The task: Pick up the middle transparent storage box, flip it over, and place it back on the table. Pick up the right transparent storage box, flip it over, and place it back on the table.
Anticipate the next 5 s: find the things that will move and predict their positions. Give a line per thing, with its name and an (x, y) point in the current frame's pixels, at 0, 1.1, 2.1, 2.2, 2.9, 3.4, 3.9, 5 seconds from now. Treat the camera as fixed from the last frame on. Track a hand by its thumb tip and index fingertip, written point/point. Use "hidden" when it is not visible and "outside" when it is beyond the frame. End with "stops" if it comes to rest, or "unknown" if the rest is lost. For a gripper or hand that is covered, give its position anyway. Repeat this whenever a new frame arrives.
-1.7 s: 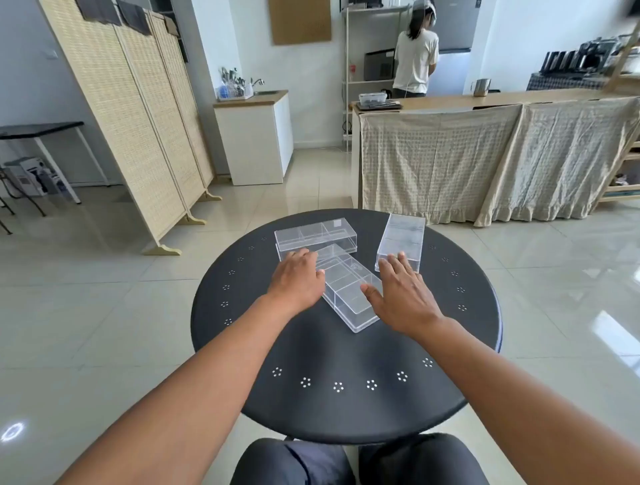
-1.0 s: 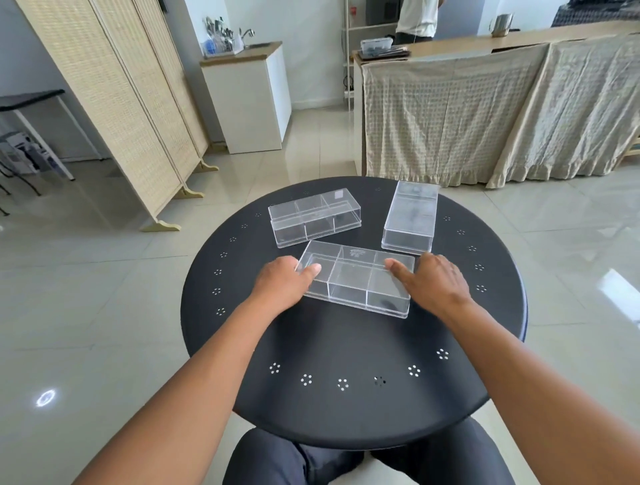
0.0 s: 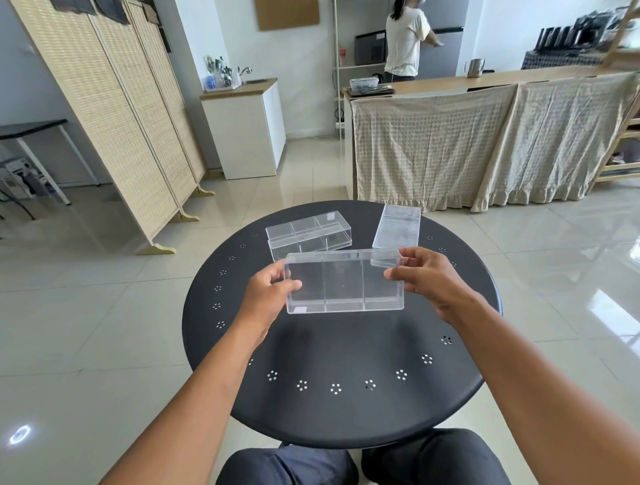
clear plastic storage box: (345, 281) (354, 302) (353, 309) stops
clear plastic storage box: (397, 231) (397, 231) (400, 229) (397, 230) (389, 254) (398, 245) (413, 233) (409, 251)
left hand: (300, 284)/(303, 269) (298, 303)/(299, 298) (379, 239)/(366, 247) (380, 242)/(366, 252) (346, 244)/(341, 251) (357, 236)/(355, 236) (373, 234)/(366, 213) (365, 252)/(363, 243)
right hand: (386, 278)/(390, 260) (402, 288)/(400, 286) (415, 240)/(413, 260) (411, 243)/(408, 260) (421, 234)/(427, 251) (429, 237)/(437, 236) (449, 221)/(453, 222) (452, 248)/(450, 240)

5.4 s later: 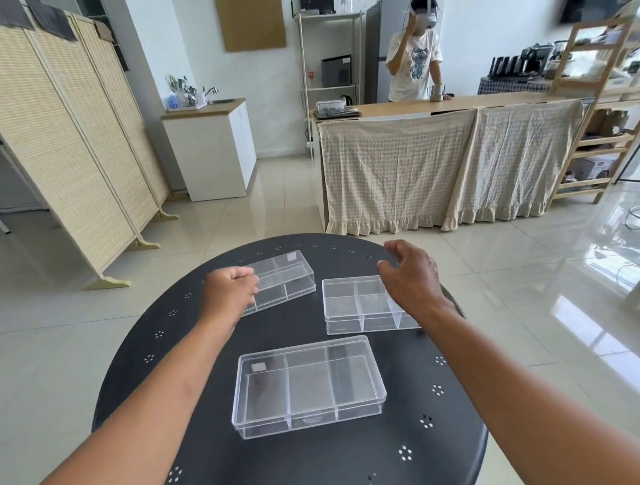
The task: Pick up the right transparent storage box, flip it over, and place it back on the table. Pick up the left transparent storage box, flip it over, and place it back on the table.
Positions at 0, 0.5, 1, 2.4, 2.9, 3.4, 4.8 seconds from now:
clear plastic storage box: (273, 281) (253, 283) (255, 284) (245, 288) (249, 311) (250, 314) (229, 266)
left hand: (251, 280)/(255, 276) (234, 285)/(218, 307) (228, 290)/(223, 300) (198, 281)/(203, 283) (196, 327)/(207, 315) (177, 335)/(185, 328) (185, 269)/(186, 270)
right hand: (381, 261)/(384, 244) (299, 253)/(312, 246) (295, 264)/(305, 268) (283, 265)/(298, 266) (298, 308)/(305, 308) (299, 292)/(308, 294) (276, 259)/(270, 263)

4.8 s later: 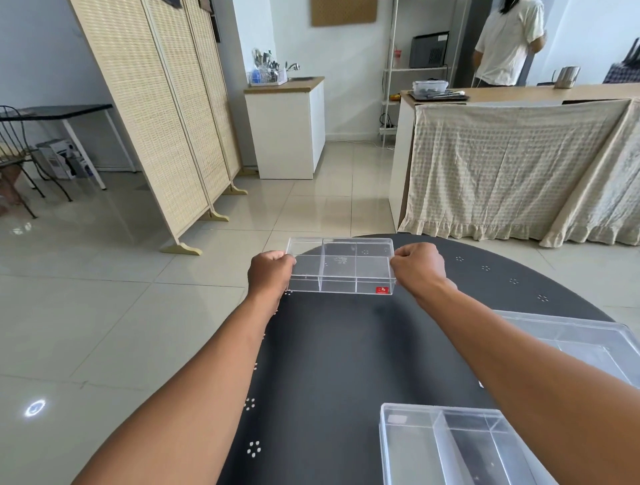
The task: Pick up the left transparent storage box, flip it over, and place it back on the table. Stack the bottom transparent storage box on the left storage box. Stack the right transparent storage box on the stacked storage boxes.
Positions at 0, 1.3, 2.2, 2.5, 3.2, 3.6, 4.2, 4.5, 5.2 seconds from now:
clear plastic storage box: (468, 450) (468, 450) (395, 400) (341, 325) (337, 311) stops
left hand: (292, 263)/(291, 264) (389, 441)/(382, 419) (311, 398)/(320, 422) (270, 313)/(272, 310) (283, 298)/(289, 301) (284, 295)/(289, 298) (257, 307)/(258, 310) (329, 342)/(337, 348) (512, 365)/(501, 390)
right hand: (403, 269)/(391, 272) (614, 416)/(601, 395) (492, 403)/(481, 420) (416, 325)/(405, 334) (394, 306)/(386, 312) (392, 303)/(386, 310) (420, 312)/(415, 311) (528, 359)/(517, 354) outside

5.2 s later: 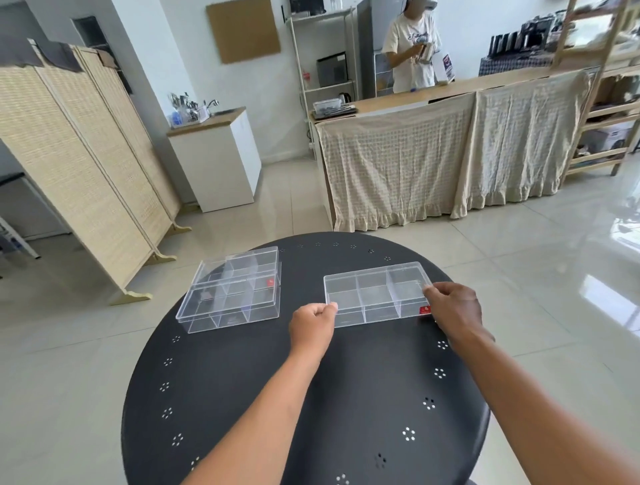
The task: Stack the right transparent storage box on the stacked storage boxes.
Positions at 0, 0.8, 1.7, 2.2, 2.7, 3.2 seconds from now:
clear plastic storage box: (379, 294) (231, 323) (215, 345) (215, 343) (215, 343) (206, 348)
left hand: (334, 305)/(327, 322) (153, 348)/(161, 366) (158, 362)/(161, 376) (157, 359)/(168, 363) (157, 358)/(167, 357) (151, 370)/(145, 356)
right hand: (430, 287)/(423, 293) (292, 312)/(285, 312) (270, 337)/(265, 337) (269, 334)/(266, 334) (270, 332)/(268, 333) (294, 327)/(296, 327)

